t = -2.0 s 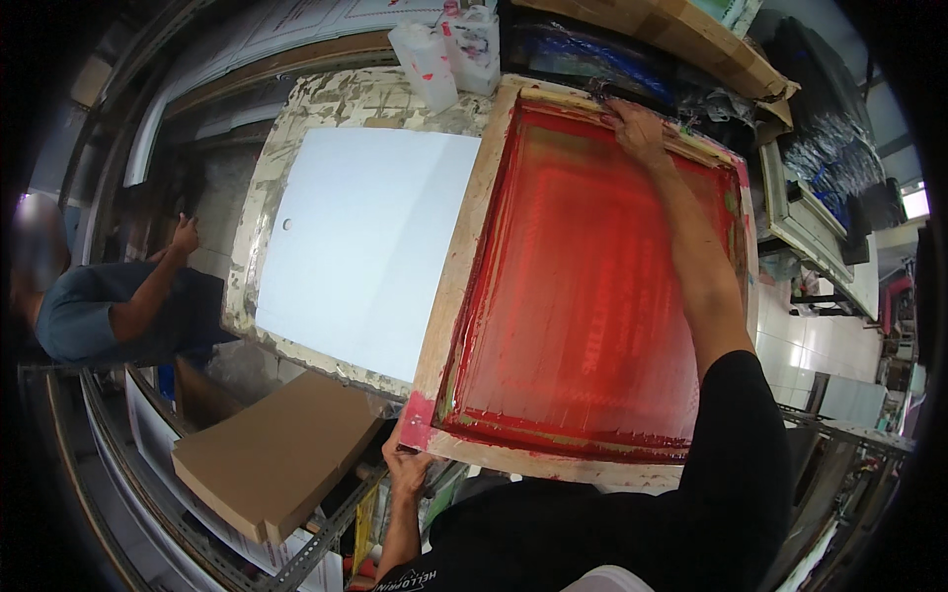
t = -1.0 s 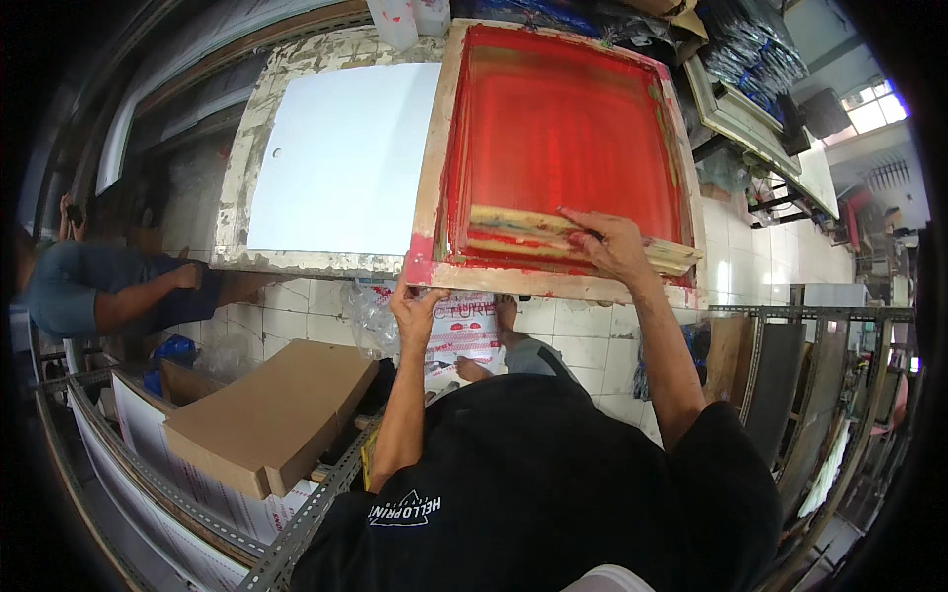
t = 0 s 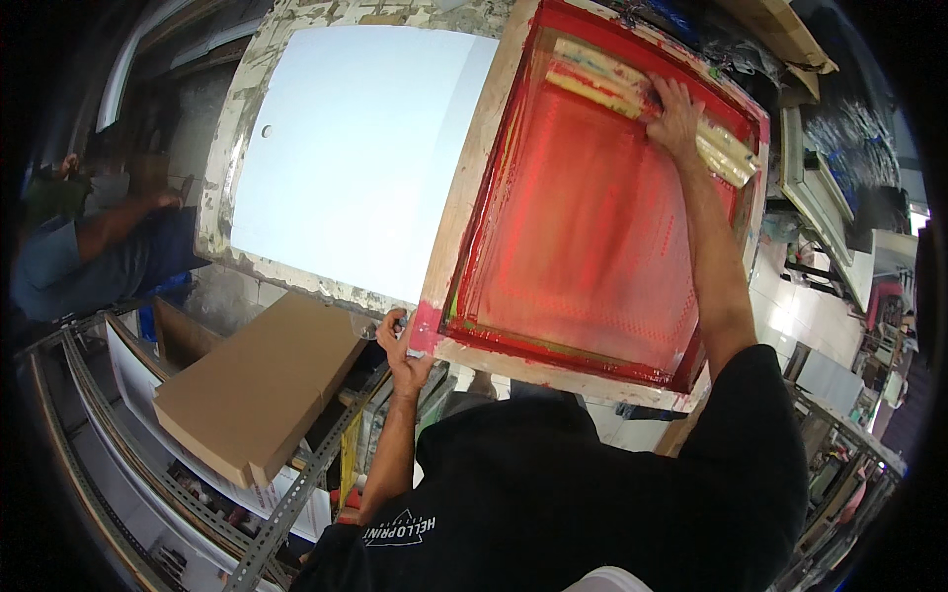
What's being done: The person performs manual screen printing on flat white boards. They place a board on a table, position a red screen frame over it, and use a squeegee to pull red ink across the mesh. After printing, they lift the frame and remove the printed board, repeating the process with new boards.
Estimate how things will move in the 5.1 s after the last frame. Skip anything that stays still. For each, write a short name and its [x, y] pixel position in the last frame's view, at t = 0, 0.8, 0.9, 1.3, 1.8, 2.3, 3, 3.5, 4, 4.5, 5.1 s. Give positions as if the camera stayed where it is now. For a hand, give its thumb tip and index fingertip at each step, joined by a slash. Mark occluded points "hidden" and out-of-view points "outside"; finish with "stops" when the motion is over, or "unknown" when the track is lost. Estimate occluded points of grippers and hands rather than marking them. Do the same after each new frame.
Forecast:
wooden screen frame with red mesh: [600, 207] [610, 203] [612, 203] [603, 208] [599, 205] [609, 212] [828, 259] [853, 205] [868, 217] [856, 203] [853, 244]
ink-stained wooden squeegee: [655, 110] [594, 326] [595, 324] [630, 182] [655, 76] [655, 157] [903, 324] hidden hidden hidden hidden
left hand: [441, 344]/[417, 313] [454, 335]/[425, 294] [453, 335]/[425, 295] [448, 338]/[423, 304] [441, 344]/[418, 314] [440, 353]/[415, 319] [369, 327]/[284, 257] [480, 375]/[474, 331] [530, 388]/[538, 334] [378, 281]/[360, 278] [363, 277]/[351, 264]
right hand: [651, 116]/[647, 72] [578, 335]/[582, 289] [580, 332]/[584, 290] [627, 189]/[629, 145] [642, 68]/[639, 34] [643, 150]/[632, 119] [852, 370]/[901, 278] unknown

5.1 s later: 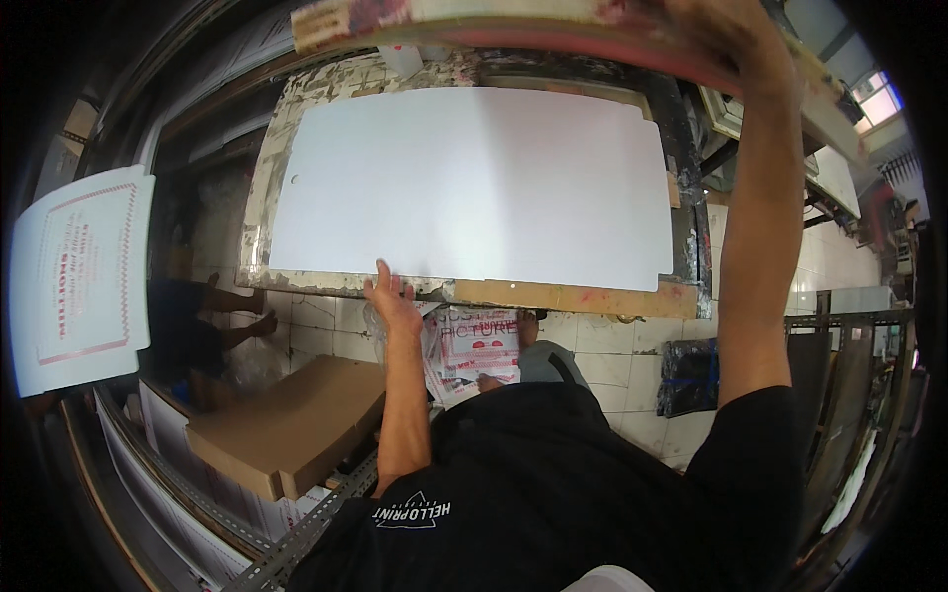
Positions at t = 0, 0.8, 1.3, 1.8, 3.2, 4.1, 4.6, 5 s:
wooden screen frame with red mesh: [570, 27] [558, 180] [553, 187] [553, 181] [556, 181] [571, 140] [605, 38] [594, 30]
ink-stained wooden squeegee: hidden [575, 265] [570, 119] [566, 129] [565, 73] [596, 195] hidden hidden
flat white pizza box board: [477, 185] [367, 188] [367, 188] [367, 188] [367, 188] [367, 188] [485, 185] [479, 184]
left hand: [379, 260]/[369, 268] [467, 316]/[431, 287] [464, 326]/[431, 300] [466, 323]/[432, 297] [461, 327]/[428, 303] [428, 237]/[377, 212] [392, 242]/[398, 256] [385, 237]/[394, 249]
right hand: outside [566, 278]/[553, 239] [572, 128]/[558, 93] [567, 137]/[551, 102] [558, 73]/[545, 53] [590, 220]/[589, 166] outside outside

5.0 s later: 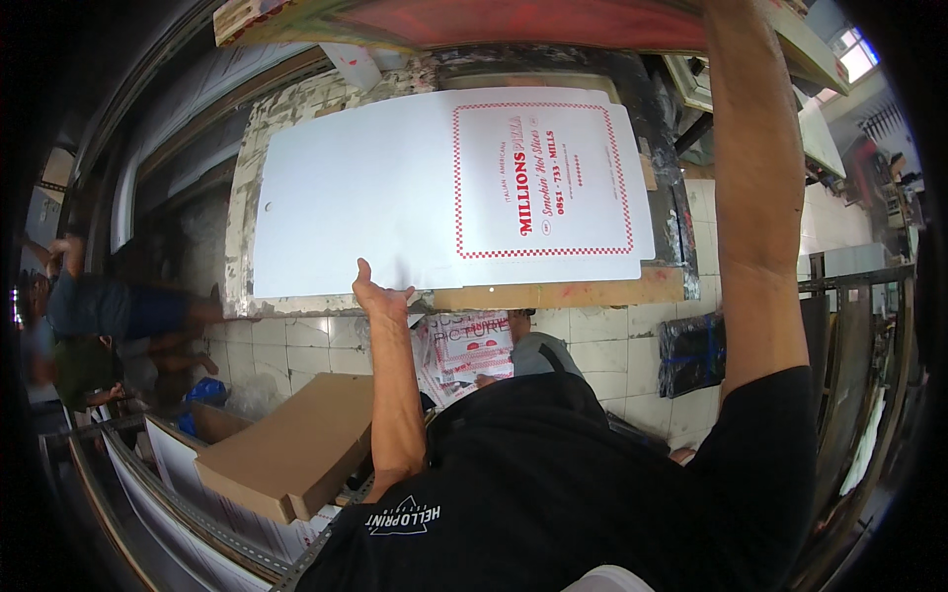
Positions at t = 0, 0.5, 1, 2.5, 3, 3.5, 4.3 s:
wooden screen frame with red mesh: [533, 21] [544, 16] [546, 11] hidden hidden [507, 32] [524, 176]
flat white pizza box board: [449, 189] [443, 188] [405, 200] hidden hidden hidden hidden
flat white pizza box board: hidden [461, 284] hidden [456, 193] [453, 190] [432, 197] [337, 211]
left hand: [359, 256]/[371, 265] [352, 268]/[348, 271] [281, 283]/[286, 282] [569, 204]/[551, 178] [364, 267]/[360, 286] [365, 275]/[361, 290] [445, 324]/[410, 294]

